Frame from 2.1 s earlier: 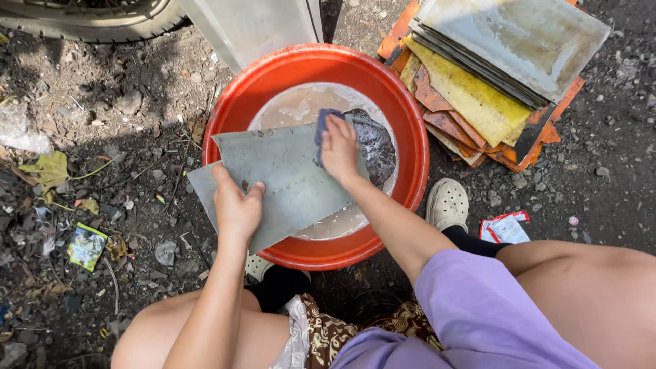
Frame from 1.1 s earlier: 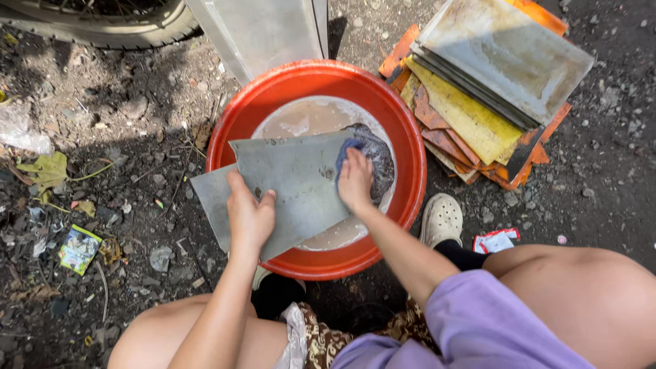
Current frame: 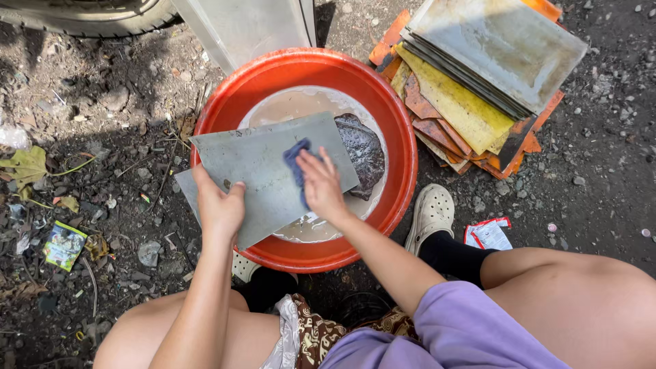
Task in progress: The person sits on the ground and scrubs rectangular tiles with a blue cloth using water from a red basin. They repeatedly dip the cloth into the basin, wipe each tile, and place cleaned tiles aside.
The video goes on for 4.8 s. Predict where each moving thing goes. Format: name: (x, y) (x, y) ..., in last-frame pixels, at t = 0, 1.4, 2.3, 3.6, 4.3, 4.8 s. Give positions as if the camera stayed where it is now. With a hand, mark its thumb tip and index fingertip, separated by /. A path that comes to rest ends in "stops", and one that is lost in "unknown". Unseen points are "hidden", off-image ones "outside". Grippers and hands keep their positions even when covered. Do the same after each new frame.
gray trapezoid tile: (273, 174) (279, 188) (274, 174) (278, 167) (275, 165) (274, 164)
blue cloth: (298, 164) (355, 181) hidden (293, 168) (318, 154) (329, 147)
left hand: (241, 185)/(209, 162) (246, 188)/(215, 170) (217, 177)/(225, 163) (226, 145)/(237, 130) (223, 152)/(227, 135) (218, 156)/(225, 140)
right hand: (308, 179)/(298, 160) (356, 191)/(353, 175) (331, 233)/(328, 217) (292, 149)/(292, 133) (319, 154)/(322, 139) (330, 142)/(339, 135)

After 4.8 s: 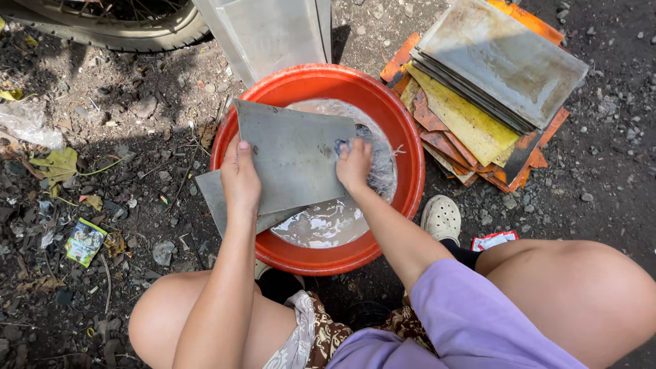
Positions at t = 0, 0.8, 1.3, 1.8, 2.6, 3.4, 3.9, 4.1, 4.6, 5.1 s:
gray trapezoid tile: (293, 156) (304, 159) (298, 156) (370, 100) (287, 150) (287, 158) (290, 176) (286, 176) (284, 174) (281, 170)
blue cloth: (341, 148) (273, 122) (320, 180) (325, 203) (330, 230) (343, 237) (280, 188) (284, 178) (295, 177) (329, 133)
left hand: (244, 145)/(249, 132) (249, 142)/(250, 128) (243, 145)/(246, 132) (319, 119)/(331, 110) (243, 168)/(244, 161) (263, 180)/(251, 161) (263, 183)/(255, 173) (259, 190)/(245, 181) (259, 190)/(241, 182) (259, 182)/(237, 174)
right hand: (343, 143)/(351, 137) (276, 135)/(274, 115) (307, 190)/(322, 166) (370, 147)/(389, 120) (335, 239)/(323, 226) (354, 243)/(336, 234) (294, 184)/(289, 154) (289, 186)/(295, 167) (300, 185)/(311, 172) (333, 139)/(335, 131)

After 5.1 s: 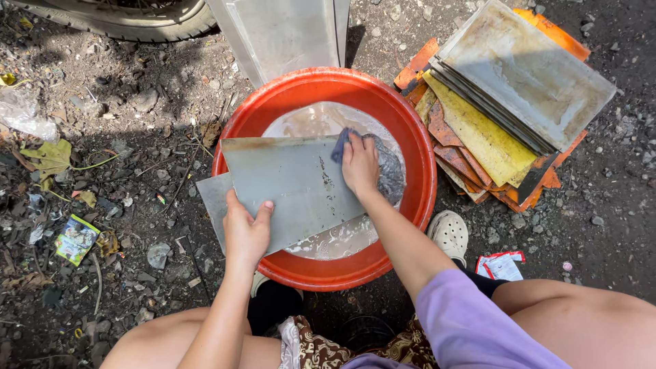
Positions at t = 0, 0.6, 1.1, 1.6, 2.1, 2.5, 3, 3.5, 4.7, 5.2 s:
gray trapezoid tile: (292, 190) (303, 178) (300, 188) (295, 195) (292, 196) (297, 196) (358, 171) (358, 222) (308, 199) (305, 194)
blue cloth: (344, 146) (290, 130) (271, 141) (338, 182) (373, 191) (334, 207) (412, 214) (406, 235) hidden (377, 249)
left hand: (268, 202)/(245, 193) (274, 196)/(252, 187) (270, 200)/(245, 189) (263, 202)/(241, 191) (260, 205)/(239, 192) (260, 204)/(242, 192) (318, 197)/(313, 187) (321, 250)/(331, 247) (273, 205)/(238, 178) (275, 186)/(243, 160)
right hand: (348, 153)/(351, 143) (298, 138)/(301, 131) (275, 147)/(279, 133) (338, 180)/(341, 168) (369, 193)/(369, 183) (335, 214)/(333, 200) (425, 197)/(403, 193) (407, 219)/(385, 204) (347, 252)/(345, 235) (371, 248)/(374, 244)

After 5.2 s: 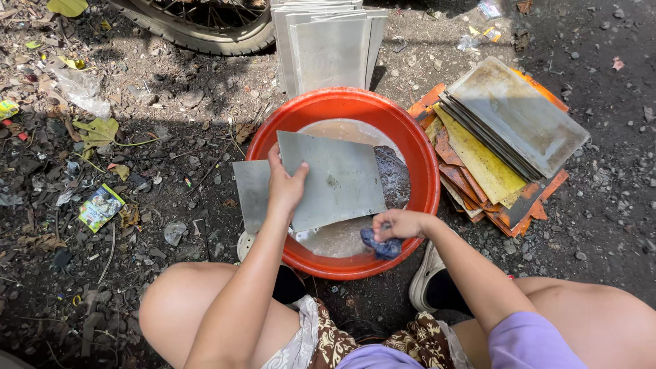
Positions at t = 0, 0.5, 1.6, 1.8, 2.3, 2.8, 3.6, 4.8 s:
blue cloth: (380, 243) (310, 170) (365, 185) (376, 201) (348, 142) (376, 177) (374, 190) (374, 165)
left hand: (305, 168)/(281, 144) (310, 173)/(291, 145) (297, 182)/(273, 157) (303, 180)/(271, 142) (305, 181)/(276, 144) (301, 183)/(272, 150) (298, 183)/(271, 150) (304, 184)/(277, 151)
right hand: (376, 241)/(378, 239) (315, 171)/(315, 149) (368, 189)/(372, 179) (379, 197)/(383, 190) (352, 141)/(352, 133) (376, 184)/(378, 178) (373, 190)/(375, 182) (375, 159)/(385, 144)

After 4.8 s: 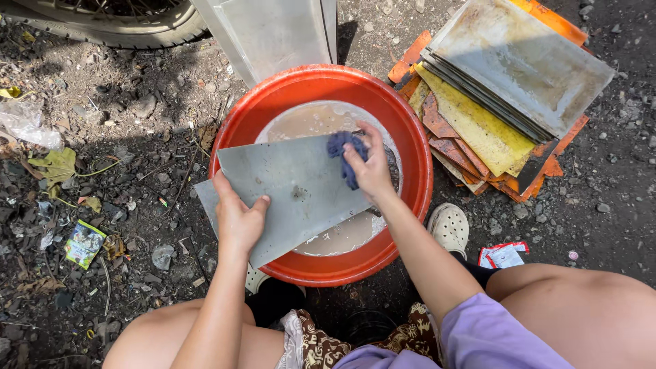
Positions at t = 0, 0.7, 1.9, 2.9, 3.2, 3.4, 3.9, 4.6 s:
gray trapezoid tile: (293, 195) (293, 197) (291, 195) (292, 199) (293, 200) (296, 194) (292, 184) (320, 196)
blue cloth: (347, 154) (307, 167) (351, 191) (306, 151) (321, 140) (294, 151) (369, 146) (413, 128)
left hand: (264, 200)/(223, 168) (264, 199)/(220, 165) (262, 204)/(223, 174) (263, 208)/(222, 180) (268, 202)/(229, 173) (268, 202)/(229, 174) (264, 189)/(225, 159) (292, 201)/(272, 163)
right hand: (346, 148)/(357, 124) (307, 163)/(312, 156) (353, 194)/(352, 182) (300, 156)/(304, 144) (322, 135)/(323, 136) (298, 150)/(296, 139) (363, 175)/(364, 158) (441, 109)/(430, 112)

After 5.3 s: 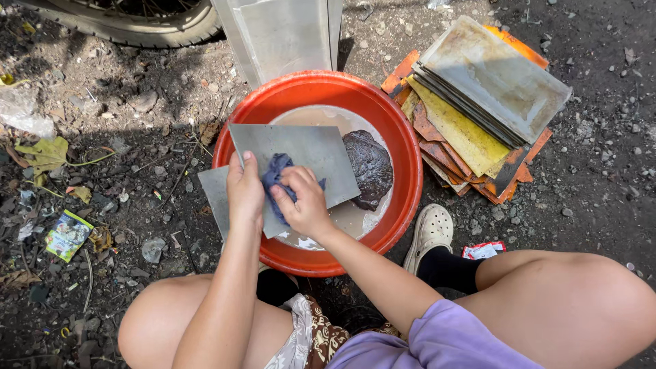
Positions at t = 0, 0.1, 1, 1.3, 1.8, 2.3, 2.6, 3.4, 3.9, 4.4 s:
blue cloth: (281, 181) (318, 179) (357, 220) (323, 232) (305, 215) (270, 183) (322, 177) (292, 166) (291, 136) (329, 129)
left hand: (247, 151)/(257, 145) (246, 154)/(254, 147) (257, 154)/(256, 144) (264, 151)/(263, 141) (253, 156)/(253, 148) (232, 156)/(241, 150) (234, 160)/(245, 152) (240, 155)/(248, 150) (264, 177)/(242, 146) (268, 180)/(247, 152)
right hand: (280, 192)/(287, 188) (316, 182)/(323, 182) (349, 231)/(351, 227) (325, 225)/(317, 211) (351, 238)/(352, 227) (280, 182)/(269, 148) (328, 174)/(323, 164) (297, 175)/(296, 159) (296, 140)/(294, 124) (327, 131)/(329, 121)

